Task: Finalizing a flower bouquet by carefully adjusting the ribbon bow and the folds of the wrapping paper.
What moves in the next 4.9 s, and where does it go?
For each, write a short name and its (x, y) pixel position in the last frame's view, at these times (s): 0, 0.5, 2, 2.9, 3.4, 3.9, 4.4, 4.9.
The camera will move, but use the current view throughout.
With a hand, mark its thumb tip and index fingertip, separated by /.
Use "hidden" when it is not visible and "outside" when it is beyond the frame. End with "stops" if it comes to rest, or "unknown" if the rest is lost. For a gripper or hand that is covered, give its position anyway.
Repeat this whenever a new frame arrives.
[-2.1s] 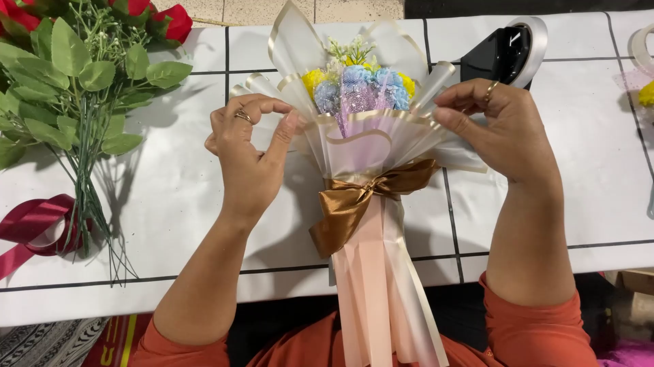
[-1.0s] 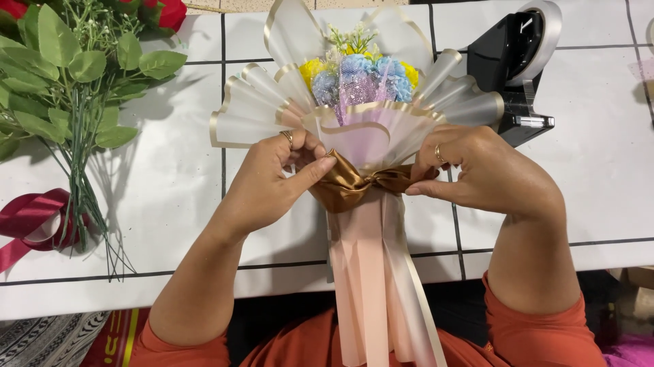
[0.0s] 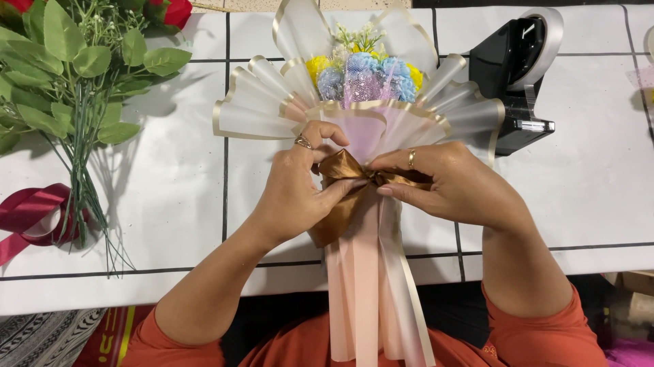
left hand: (363, 181)/(344, 149) (352, 167)/(324, 159) (358, 173)/(322, 142) (360, 170)/(319, 143) (345, 161)/(307, 146) (340, 158)/(303, 157) (341, 160)/(302, 153) (331, 164)/(314, 171)
right hand: (384, 193)/(370, 165) (377, 186)/(415, 188) (408, 211)/(422, 212) (402, 195)/(405, 165) (386, 187)/(392, 190) (391, 197)/(396, 198) (392, 196)/(396, 195) (417, 189)/(408, 173)

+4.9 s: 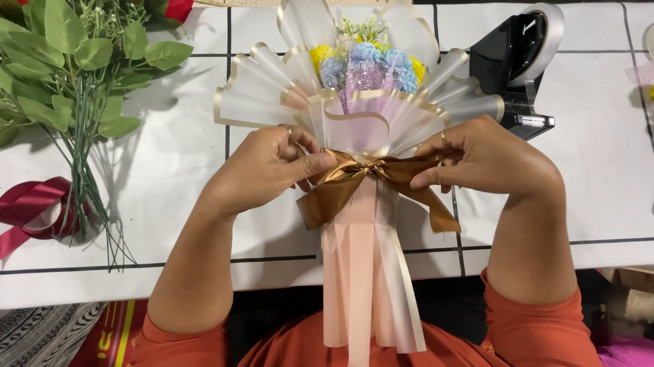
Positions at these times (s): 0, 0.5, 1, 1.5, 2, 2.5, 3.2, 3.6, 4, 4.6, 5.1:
left hand: (333, 158)/(316, 165) (327, 149)/(323, 156) (334, 176)/(331, 176) (334, 139)/(336, 151) (327, 163)/(315, 181) (348, 186)/(351, 154) (345, 170)/(330, 144) (343, 176)/(331, 142) (352, 180)/(332, 148) (341, 177)/(325, 146) (349, 175)/(327, 142)
right hand: (418, 184)/(409, 168) (422, 178)/(422, 188) (409, 156)/(417, 148) (356, 181)/(349, 167) (382, 156)/(374, 153) (365, 168)/(360, 157) (365, 155)/(364, 158) (357, 158)/(357, 155) (360, 149)/(360, 156) (364, 144)/(369, 168) (371, 167)/(364, 160)

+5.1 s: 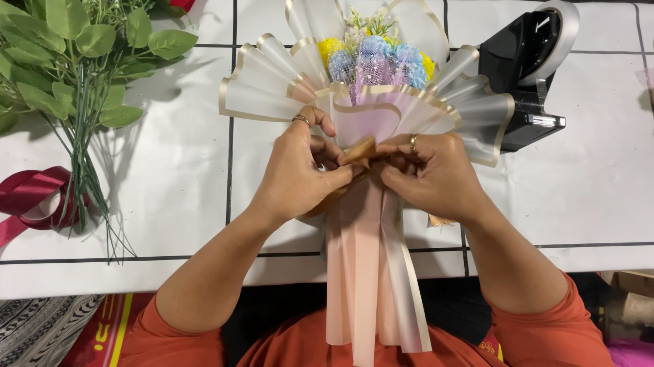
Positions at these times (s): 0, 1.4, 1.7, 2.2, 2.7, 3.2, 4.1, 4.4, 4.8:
left hand: (356, 171)/(334, 137) (355, 153)/(315, 128) (366, 151)/(321, 133) (353, 148)/(323, 130) (369, 155)/(354, 160) (365, 155)/(351, 161) (364, 155)/(331, 132) stops
right hand: (379, 164)/(372, 156) (412, 172)/(419, 174) (407, 183)/(420, 174) (405, 191)/(432, 202) (408, 195)/(421, 182) (419, 156)/(409, 145) (430, 148)/(405, 155) (431, 158)/(396, 164) (432, 150)/(411, 155)

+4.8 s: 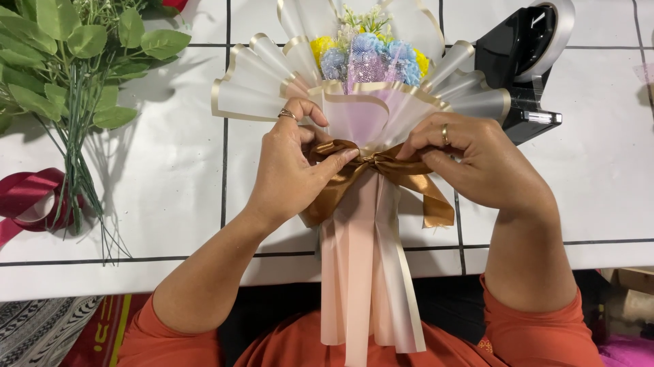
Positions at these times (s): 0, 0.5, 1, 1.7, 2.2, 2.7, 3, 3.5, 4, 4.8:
left hand: (355, 151)/(322, 131) (356, 153)/(323, 132) (385, 153)/(391, 163) (389, 151)/(389, 166) (384, 159)/(380, 176) (379, 148)/(382, 138) (373, 143)/(373, 143) (369, 142)/(372, 137) (369, 144)/(370, 143) (365, 139)/(365, 143)
right hand: (427, 148)/(405, 154) (418, 149)/(398, 145) (422, 149)/(406, 148) (420, 149)/(401, 145) (415, 149)/(397, 148) (442, 139)/(440, 130) (409, 160)/(416, 154) (402, 165)/(389, 144) (407, 155)/(439, 174) (393, 161)/(403, 158)

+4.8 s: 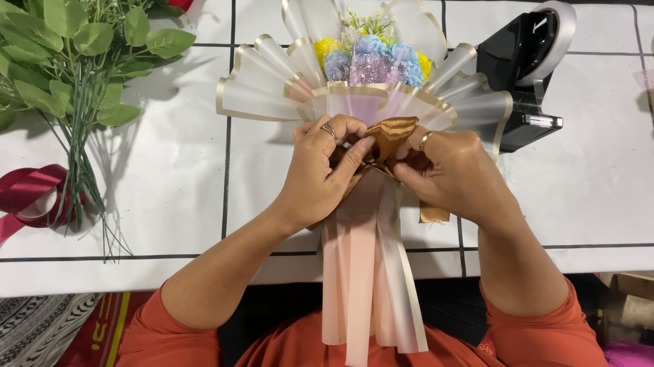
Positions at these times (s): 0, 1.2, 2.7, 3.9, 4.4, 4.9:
left hand: (369, 140)/(368, 143) (377, 159)/(368, 142) (368, 170)/(369, 146) (327, 139)/(288, 170) (331, 123)/(327, 138) (357, 174)/(329, 144)
right hand: (396, 161)/(406, 159) (396, 156)/(403, 168) (423, 181)/(416, 171) (432, 124)/(459, 173) (423, 157)/(433, 173) (420, 171)/(429, 178)

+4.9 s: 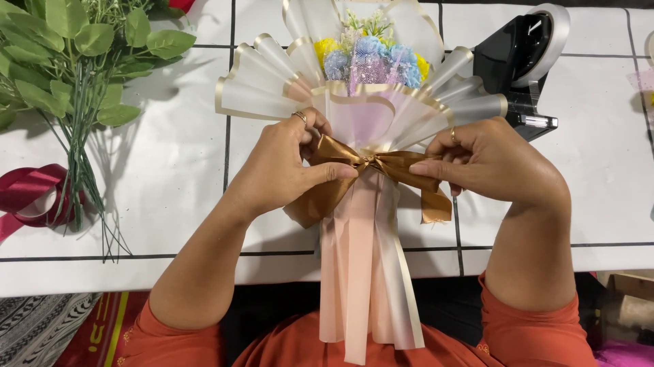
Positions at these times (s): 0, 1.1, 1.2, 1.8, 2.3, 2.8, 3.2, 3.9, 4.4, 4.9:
left hand: (356, 174)/(328, 144) (350, 143)/(344, 151) (352, 143)/(346, 149) (362, 153)/(356, 150) (355, 150)/(349, 149) (356, 148)/(351, 146) (354, 147)/(348, 146) (340, 151)/(337, 163) (334, 131)/(327, 160) (332, 125)/(325, 150)
right hand: (417, 171)/(427, 178) (372, 176)/(371, 161) (370, 174)/(371, 161) (374, 171)/(373, 163) (369, 169)/(371, 163) (371, 168)/(365, 164) (371, 171)/(372, 161) (421, 148)/(468, 182) (412, 182)/(453, 198) (403, 205)/(429, 221)

